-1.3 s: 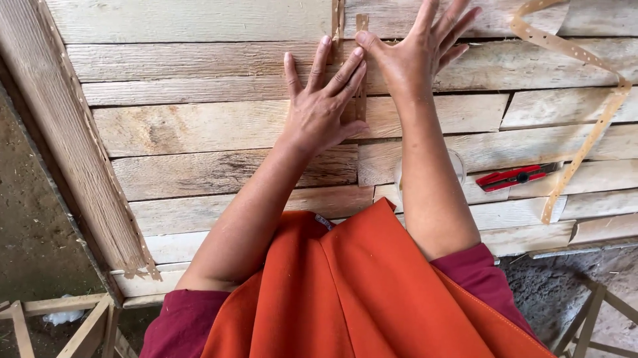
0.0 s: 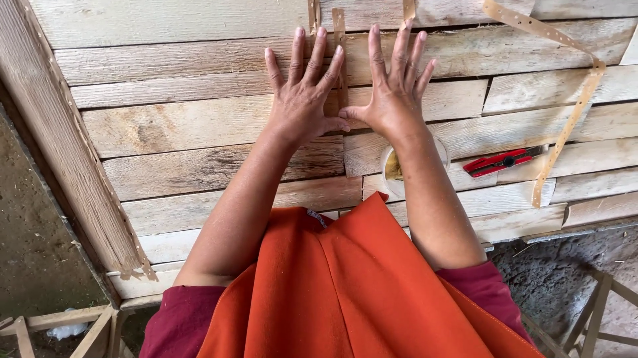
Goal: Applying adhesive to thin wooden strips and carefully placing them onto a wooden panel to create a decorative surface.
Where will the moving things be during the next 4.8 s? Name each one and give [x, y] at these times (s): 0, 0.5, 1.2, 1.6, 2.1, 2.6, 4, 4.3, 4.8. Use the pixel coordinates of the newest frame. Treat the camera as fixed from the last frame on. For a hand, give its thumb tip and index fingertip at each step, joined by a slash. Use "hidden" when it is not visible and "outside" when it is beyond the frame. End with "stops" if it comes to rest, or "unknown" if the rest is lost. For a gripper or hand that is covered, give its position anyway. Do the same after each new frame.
short perforated brown tape strip: [409, 10] [377, 113] [415, 163] [409, 170] [410, 163] [419, 161] [430, 214] [418, 191] [479, 242]
left hand: [352, 126]/[343, 50] [373, 128]/[366, 69] [380, 189]/[380, 192] [397, 169]/[394, 142] [396, 165]/[394, 142] [393, 165]/[392, 142] [413, 189]/[425, 149] [392, 206]/[432, 175] [388, 201]/[422, 165]
right hand: [341, 115]/[378, 29] [412, 133]/[436, 72] [464, 155]/[475, 123] [418, 208]/[413, 192] [428, 192]/[422, 181] [409, 208]/[421, 166] [419, 193]/[417, 201] [416, 176]/[411, 182] [464, 218]/[462, 227]

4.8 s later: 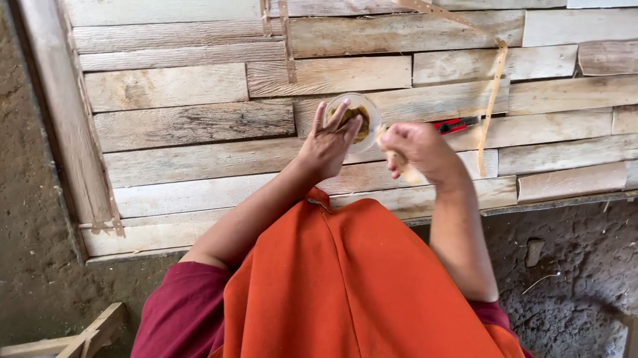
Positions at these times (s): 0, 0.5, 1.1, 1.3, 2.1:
short perforated brown tape strip: [398, 159] [293, 148] [243, 118] [245, 105] [247, 98]
left hand: [335, 155]/[359, 118] [277, 109]/[280, 103] [230, 72]/[228, 69] [241, 57]/[235, 57] [244, 49]/[231, 36]
right hand: [381, 137]/[382, 147] [290, 144]/[293, 154] [242, 116]/[243, 122] [241, 101]/[244, 109] [245, 95]/[247, 103]

